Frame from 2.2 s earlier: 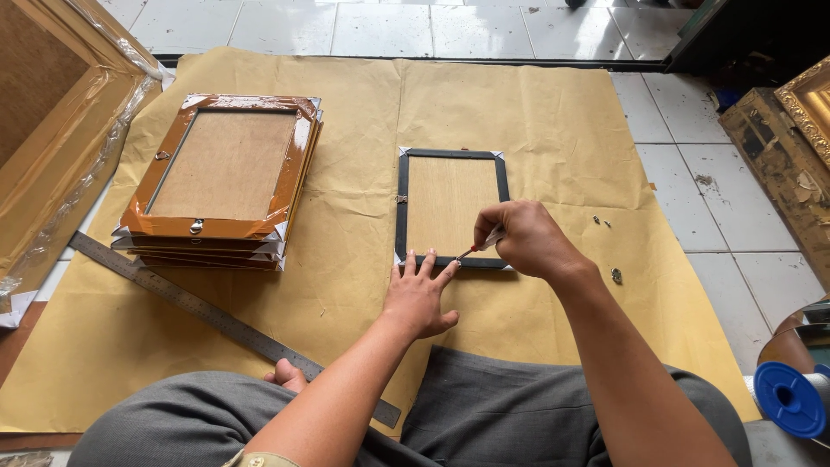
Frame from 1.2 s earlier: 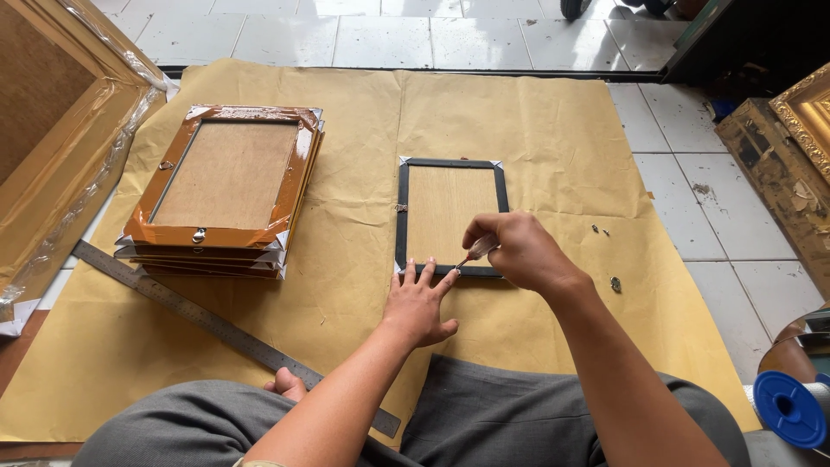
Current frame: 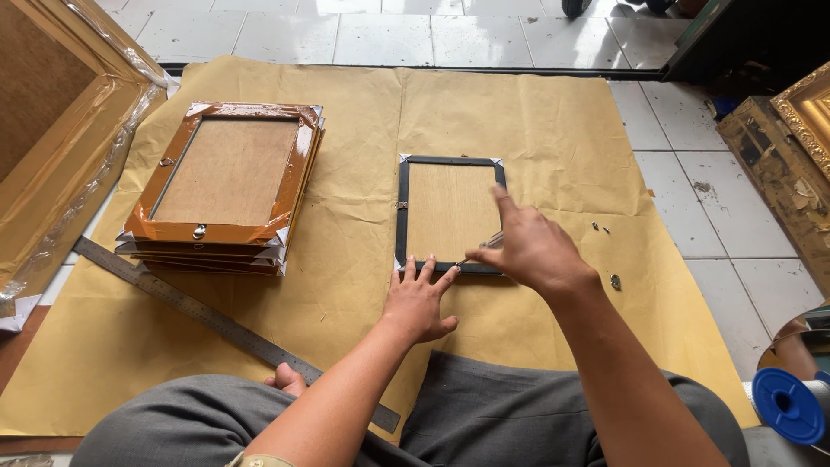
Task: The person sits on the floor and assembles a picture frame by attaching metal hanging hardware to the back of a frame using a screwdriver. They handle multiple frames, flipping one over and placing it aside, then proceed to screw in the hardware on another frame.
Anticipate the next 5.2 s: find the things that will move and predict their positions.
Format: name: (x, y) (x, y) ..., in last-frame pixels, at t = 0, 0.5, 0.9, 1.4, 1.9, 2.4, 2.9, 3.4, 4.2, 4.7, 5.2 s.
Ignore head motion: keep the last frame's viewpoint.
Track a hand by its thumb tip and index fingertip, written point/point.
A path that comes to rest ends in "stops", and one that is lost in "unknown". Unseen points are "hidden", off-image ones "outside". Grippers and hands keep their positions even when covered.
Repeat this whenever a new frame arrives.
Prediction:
clear-handled screwdriver: (484, 248) (476, 254) (479, 256) (526, 196) (530, 188) (477, 190) (475, 223) (474, 230) (520, 230) (470, 246) (469, 244)
right hand: (476, 253)/(493, 191) (485, 253)/(474, 259) (479, 248)/(490, 242) (547, 194)/(542, 191) (523, 177)/(544, 157) (482, 141)/(495, 127) (484, 200)/(481, 183) (481, 207)/(486, 172) (503, 215)/(503, 198) (457, 263)/(466, 253) (461, 258)/(464, 247)

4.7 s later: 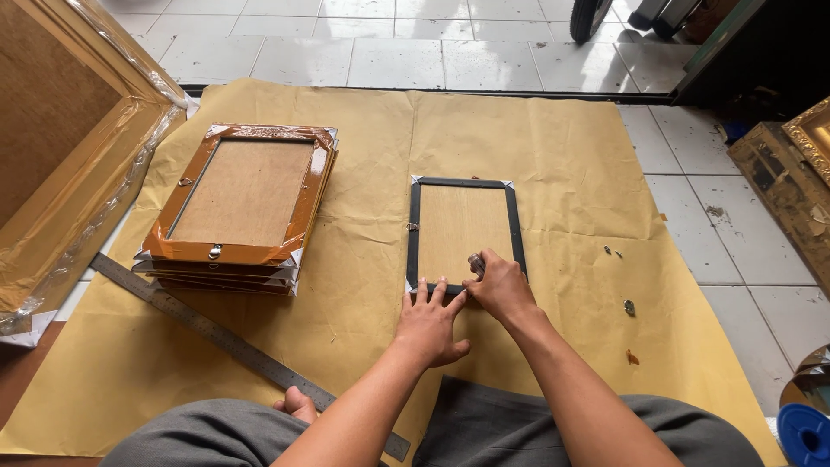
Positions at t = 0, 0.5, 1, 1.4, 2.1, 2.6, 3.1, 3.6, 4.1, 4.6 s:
clear-handled screwdriver: (480, 267) (479, 265) (630, 194) (681, 277) (647, 250) (656, 244) (523, 268) (474, 302) (478, 293) (658, 250)
left hand: (469, 346)/(465, 295) (469, 344)/(466, 295) (468, 338)/(468, 285) (477, 331)/(470, 285) (476, 331)/(470, 282) (470, 334)/(469, 281) (463, 343)/(452, 287) (460, 353)/(448, 289) (463, 358)/(450, 293) (473, 339)/(454, 285)
right hand: (467, 284)/(475, 274) (470, 279)/(474, 268) (598, 213)/(607, 197) (648, 251)/(661, 250) (627, 248)/(632, 249) (638, 239)/(645, 251) (512, 269)/(521, 268) (461, 302)/(462, 281) (470, 298)/(474, 287) (631, 257)/(637, 262)

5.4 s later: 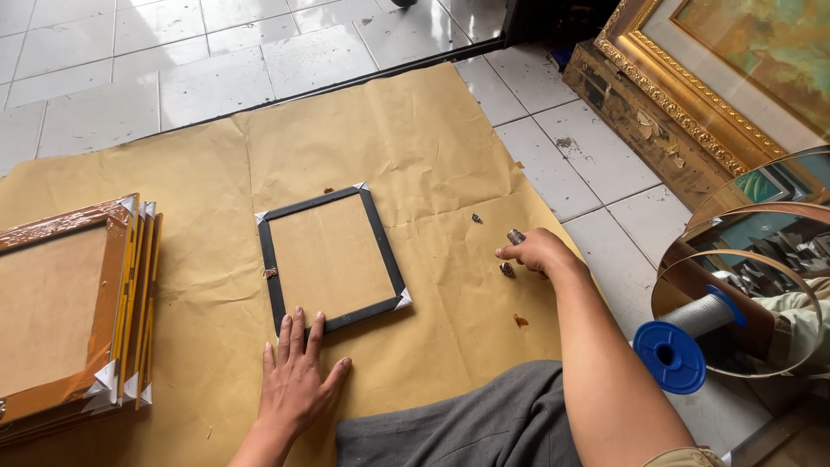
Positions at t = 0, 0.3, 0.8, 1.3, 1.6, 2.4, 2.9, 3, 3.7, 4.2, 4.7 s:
black picture frame: (332, 257) (332, 257) (323, 270) (342, 279) (334, 261) (328, 278) stops
clear-handled screwdriver: (519, 240) (483, 251) (404, 301) (419, 276) (430, 271) (420, 287) (334, 319) (334, 317) (327, 322) (337, 319) (330, 325)
left hand: (347, 360)/(319, 312) (345, 362)/(315, 316) (361, 395)/(325, 346) (304, 350)/(272, 319) (327, 352)/(292, 318) (337, 375)/(306, 341) (353, 386)/(345, 336) (353, 387)/(344, 337) (351, 387)/(350, 335) (352, 386)/(350, 342) (352, 389)/(350, 342)
right hand: (499, 256)/(535, 247) (476, 267)/(485, 274) (393, 324)/(394, 317) (404, 295)/(412, 283) (397, 257)/(407, 246) (408, 251)/(404, 233) (341, 302)/(347, 272) (336, 303)/(342, 273) (325, 313)/(327, 284) (328, 321)/(342, 301) (322, 317)/(348, 298)

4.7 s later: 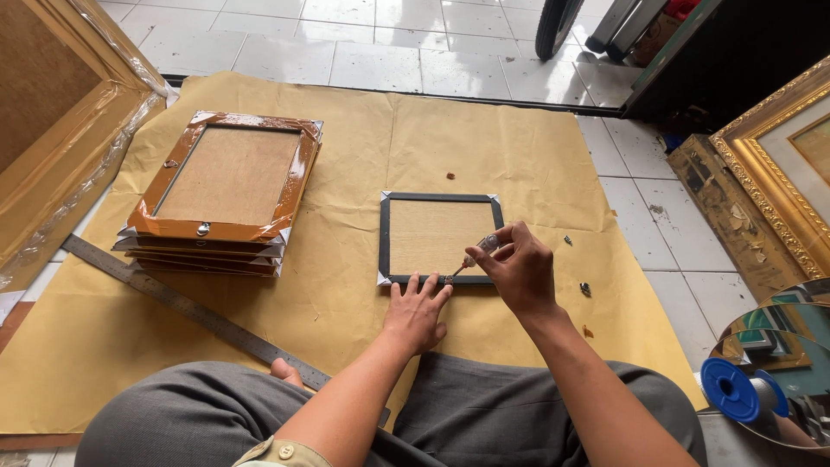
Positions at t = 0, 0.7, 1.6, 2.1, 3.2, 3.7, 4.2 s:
left hand: (441, 327)/(449, 291) (449, 335)/(448, 290) (452, 337)/(449, 289) stops
right hand: (471, 248)/(495, 242) (471, 249)/(494, 241) (479, 256)/(487, 248) (473, 253)/(488, 251) (449, 272)/(457, 190) (472, 253)/(485, 245) (450, 253)/(470, 189)

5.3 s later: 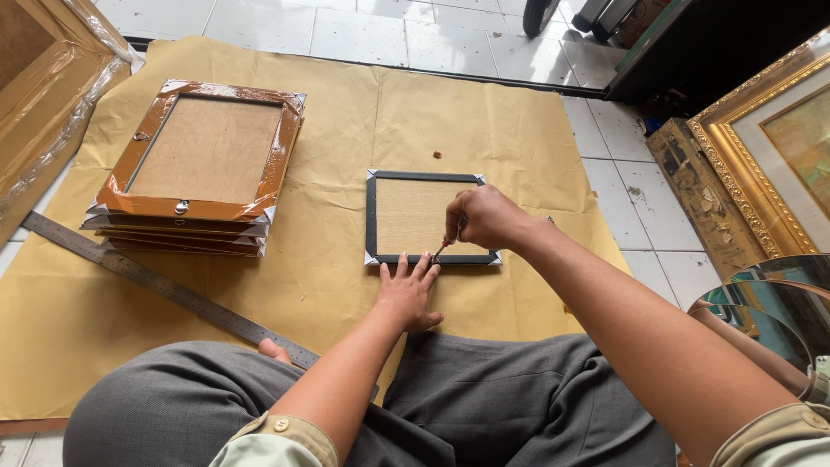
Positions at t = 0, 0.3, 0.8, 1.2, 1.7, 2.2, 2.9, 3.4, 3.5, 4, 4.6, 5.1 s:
right hand: (459, 236)/(447, 240) (431, 207)/(468, 169) (465, 238)/(461, 229) (459, 243)/(435, 221) (447, 219)/(471, 231) (462, 238)/(450, 238) (441, 221)/(459, 229) (455, 242)/(439, 245) (443, 242)/(430, 231) (444, 217)/(458, 219) (467, 221)/(443, 233) (444, 242)/(451, 233)

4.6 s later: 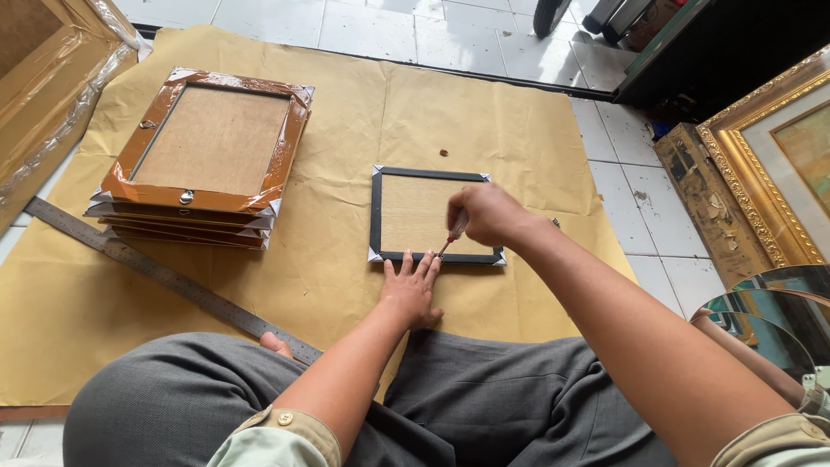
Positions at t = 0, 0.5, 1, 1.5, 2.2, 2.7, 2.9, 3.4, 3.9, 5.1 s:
right hand: (475, 221)/(450, 233) (450, 241)/(457, 232) (451, 233)/(434, 212) (449, 233)/(463, 231) (430, 219)/(456, 165) (449, 241)/(446, 246) (456, 224)/(443, 239) (459, 211)/(477, 219) (461, 233)/(444, 244) (443, 242)/(448, 168)

